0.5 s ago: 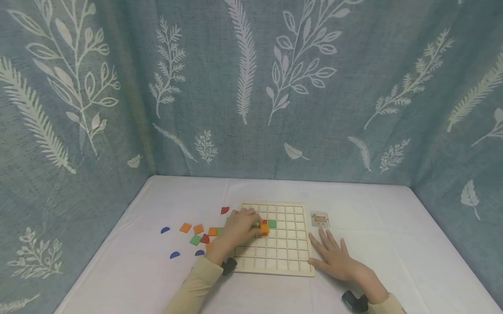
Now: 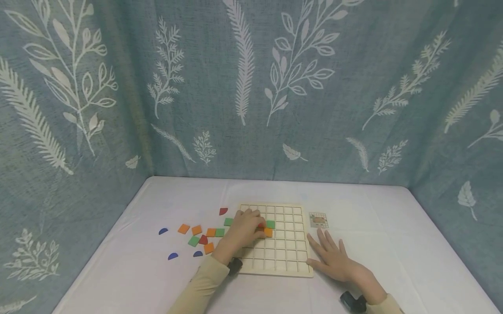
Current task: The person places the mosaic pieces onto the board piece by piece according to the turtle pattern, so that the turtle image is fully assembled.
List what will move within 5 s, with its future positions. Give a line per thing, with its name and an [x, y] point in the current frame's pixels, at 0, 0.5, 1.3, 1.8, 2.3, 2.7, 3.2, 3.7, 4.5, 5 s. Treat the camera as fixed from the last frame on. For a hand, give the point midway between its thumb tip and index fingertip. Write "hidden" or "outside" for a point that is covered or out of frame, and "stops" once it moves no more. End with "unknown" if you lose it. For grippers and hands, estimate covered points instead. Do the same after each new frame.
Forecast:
orange square tile: [183, 229] [183, 229] [183, 229] [183, 229] [183, 229] [183, 229] [183, 229] [183, 229] [185, 226] [207, 219]
left hand: [256, 230] [257, 231] [257, 231] [251, 225] [229, 213] [212, 211] [190, 217] [176, 224] [176, 224] [196, 218]

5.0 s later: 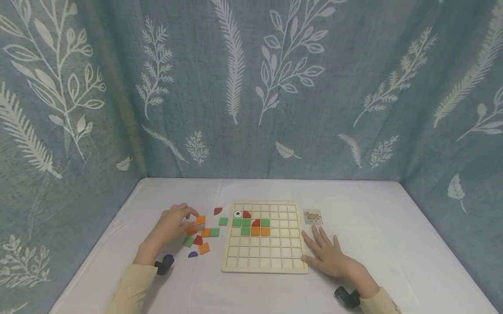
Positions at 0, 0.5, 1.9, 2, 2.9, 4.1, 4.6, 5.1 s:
orange square tile: [200, 220] [222, 218] [267, 217] [269, 219] [275, 223] stops
left hand: [189, 219] [212, 216] [256, 215] [258, 216] [263, 221] [261, 220] [253, 219] [242, 221]

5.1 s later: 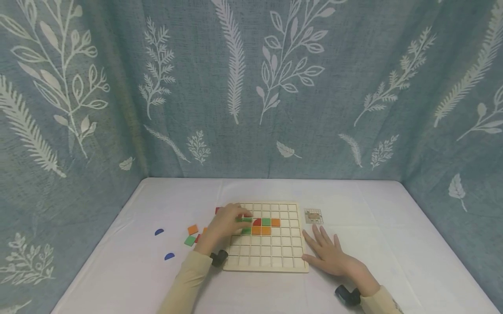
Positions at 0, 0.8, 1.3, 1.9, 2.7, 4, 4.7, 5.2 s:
green square tile: [189, 241] [189, 241] [189, 241] [189, 240] [190, 239] [223, 229] [244, 229] [256, 230]
left hand: [242, 219] [212, 221] [193, 228] [183, 238] [183, 238] [215, 229] [233, 230] [246, 230]

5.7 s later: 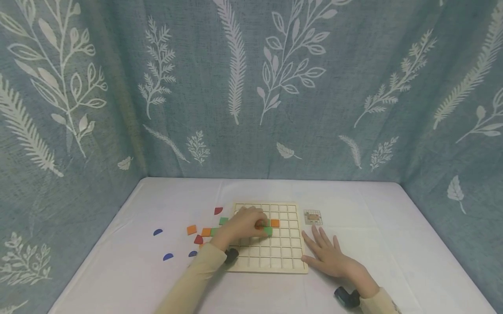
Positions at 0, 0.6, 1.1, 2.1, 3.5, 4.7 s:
left hand: [257, 230] [264, 229] [264, 231] [259, 227] [218, 215] [210, 208]

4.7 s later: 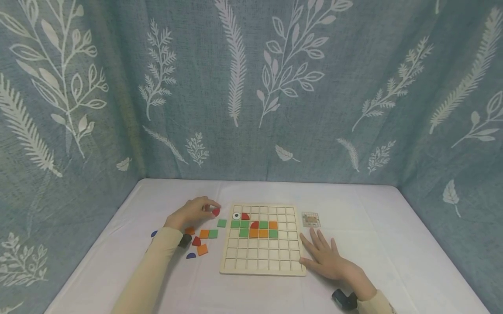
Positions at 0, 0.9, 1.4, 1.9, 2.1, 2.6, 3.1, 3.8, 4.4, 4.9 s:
red quarter-circle tile: [216, 212] [213, 213] [216, 212] [231, 211] [238, 211] [253, 213] [265, 217] [276, 223] [281, 225] [281, 226]
left hand: [208, 210] [205, 212] [208, 212] [222, 211] [229, 211] [243, 213] [254, 217] [266, 222] [270, 224] [270, 223]

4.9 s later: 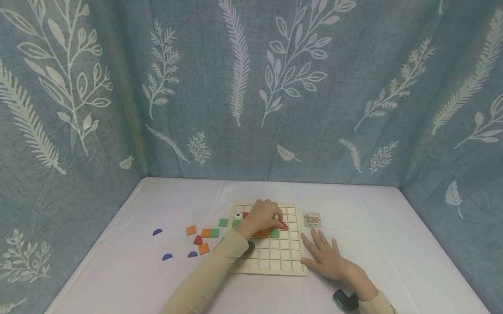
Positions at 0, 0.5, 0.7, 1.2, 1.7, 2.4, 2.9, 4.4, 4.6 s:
orange square tile: [191, 230] [191, 230] [191, 230] [191, 230] [191, 230] [191, 230] [191, 229] [210, 223] [219, 223]
left hand: [272, 223] [271, 222] [269, 220] [260, 219] [243, 220] [205, 223] [186, 228] [198, 223] [208, 222]

